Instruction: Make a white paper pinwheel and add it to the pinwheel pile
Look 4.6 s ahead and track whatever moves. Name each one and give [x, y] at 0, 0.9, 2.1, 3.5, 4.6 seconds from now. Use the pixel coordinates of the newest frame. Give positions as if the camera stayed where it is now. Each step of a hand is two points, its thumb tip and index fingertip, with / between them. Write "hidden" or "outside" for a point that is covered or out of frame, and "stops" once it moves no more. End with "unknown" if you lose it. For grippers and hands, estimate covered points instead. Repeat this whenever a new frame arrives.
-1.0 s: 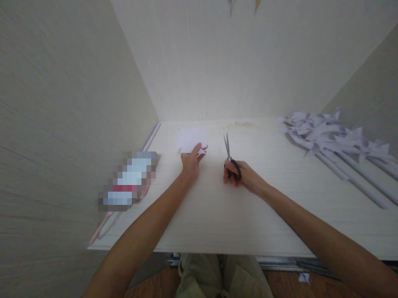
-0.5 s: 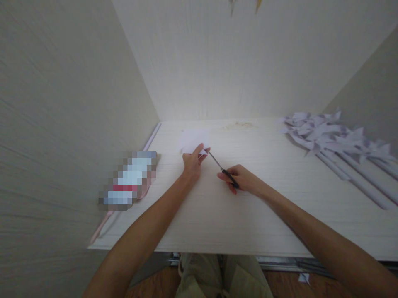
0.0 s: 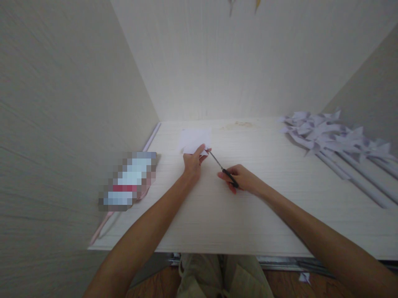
black-handled scissors: [223, 170] [229, 162] [228, 131] [232, 129] [232, 129]
white pinwheel paper: [195, 142] [195, 142] [201, 142] [222, 153] [214, 153]
left hand: [205, 145]/[201, 143] [204, 145]/[201, 143] [211, 148]/[208, 149] [223, 164]/[222, 157] [211, 149]/[210, 152]
right hand: [216, 174]/[231, 186] [227, 168]/[230, 176] [232, 129]/[233, 129] [236, 147]/[236, 150] [230, 155]/[232, 149]

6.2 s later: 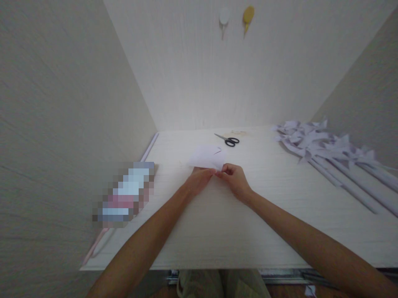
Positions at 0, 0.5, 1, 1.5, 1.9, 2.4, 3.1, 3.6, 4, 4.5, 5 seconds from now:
white pinwheel paper: [208, 158] [209, 159] [207, 161] [206, 160] [221, 196] [201, 162] [216, 166] [219, 168] [225, 174] stops
left hand: [217, 168]/[217, 161] [207, 158]/[205, 155] [206, 157]/[204, 157] [208, 160]/[205, 157] [217, 193]/[219, 181] [201, 161]/[197, 157] [216, 165]/[213, 163] [218, 166]/[217, 164] [223, 172]/[222, 174] [226, 173]/[225, 176] [228, 176]/[226, 175]
right hand: [215, 172]/[222, 175] [220, 169]/[219, 163] [221, 165]/[223, 167] [226, 159]/[227, 166] [179, 157]/[178, 151] unknown

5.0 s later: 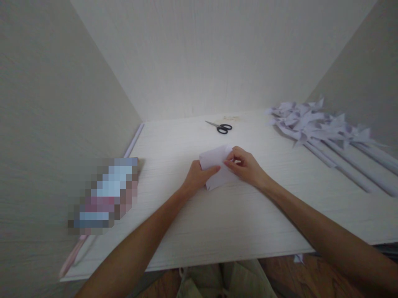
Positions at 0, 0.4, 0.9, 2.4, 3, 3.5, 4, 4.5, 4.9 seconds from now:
white pinwheel paper: [218, 166] [218, 166] [207, 156] [213, 155] [214, 156] [219, 159] [221, 185] [221, 186] [213, 163]
left hand: [220, 167]/[218, 165] [219, 166]/[218, 165] [210, 157]/[209, 154] [216, 159]/[217, 161] [217, 160]/[217, 165] [221, 164]/[220, 165] [225, 181]/[224, 180] [225, 181]/[225, 181] [214, 160]/[213, 160]
right hand: [225, 162]/[229, 164] [224, 161]/[228, 164] [225, 177]/[218, 172] [223, 160]/[226, 164] [222, 159]/[230, 162] [225, 162]/[238, 150] [229, 184]/[228, 161] [228, 183]/[227, 157] [228, 174]/[221, 174]

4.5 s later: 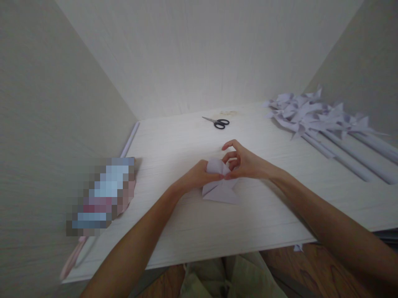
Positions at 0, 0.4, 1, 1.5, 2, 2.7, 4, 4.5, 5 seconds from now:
white pinwheel paper: [220, 181] [210, 159] [210, 155] [212, 154] [213, 155] [217, 155] [223, 182] [210, 158] [213, 156]
left hand: [224, 177]/[224, 176] [212, 156]/[211, 155] [210, 154]/[211, 156] [212, 155]/[212, 157] [214, 155]/[212, 158] [217, 158]/[216, 159] [223, 177]/[218, 181] [211, 156]/[211, 159] [213, 157]/[214, 159]
right hand: [226, 178]/[224, 152] [226, 169]/[219, 170] [220, 158]/[223, 163] [220, 156]/[225, 162] [219, 156]/[227, 163] [221, 158]/[231, 144] [225, 178]/[222, 159] [222, 179]/[220, 174] [222, 156]/[222, 158]

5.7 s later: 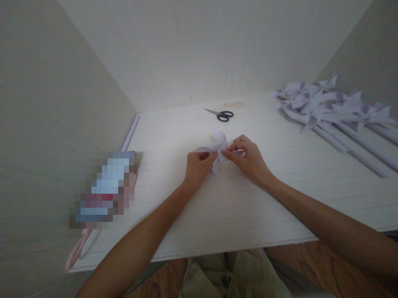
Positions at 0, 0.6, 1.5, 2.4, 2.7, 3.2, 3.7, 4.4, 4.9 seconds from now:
white pinwheel paper: [216, 151] [217, 149] [199, 141] [204, 140] [208, 142] [213, 144] stops
wooden toothpick: [226, 153] [226, 153] [226, 153] [223, 149] [216, 151] [218, 147] stops
left hand: [218, 153]/[219, 156] [219, 154]/[220, 158] [198, 142]/[199, 147] [202, 143]/[202, 150] [207, 147]/[208, 155] [212, 150]/[213, 157] [212, 151]/[215, 154] stops
right hand: [224, 151]/[227, 155] [224, 151]/[228, 155] [250, 130]/[251, 134] [229, 149]/[228, 151] [220, 153]/[219, 155] [222, 148]/[224, 153] [223, 147]/[225, 152] stops

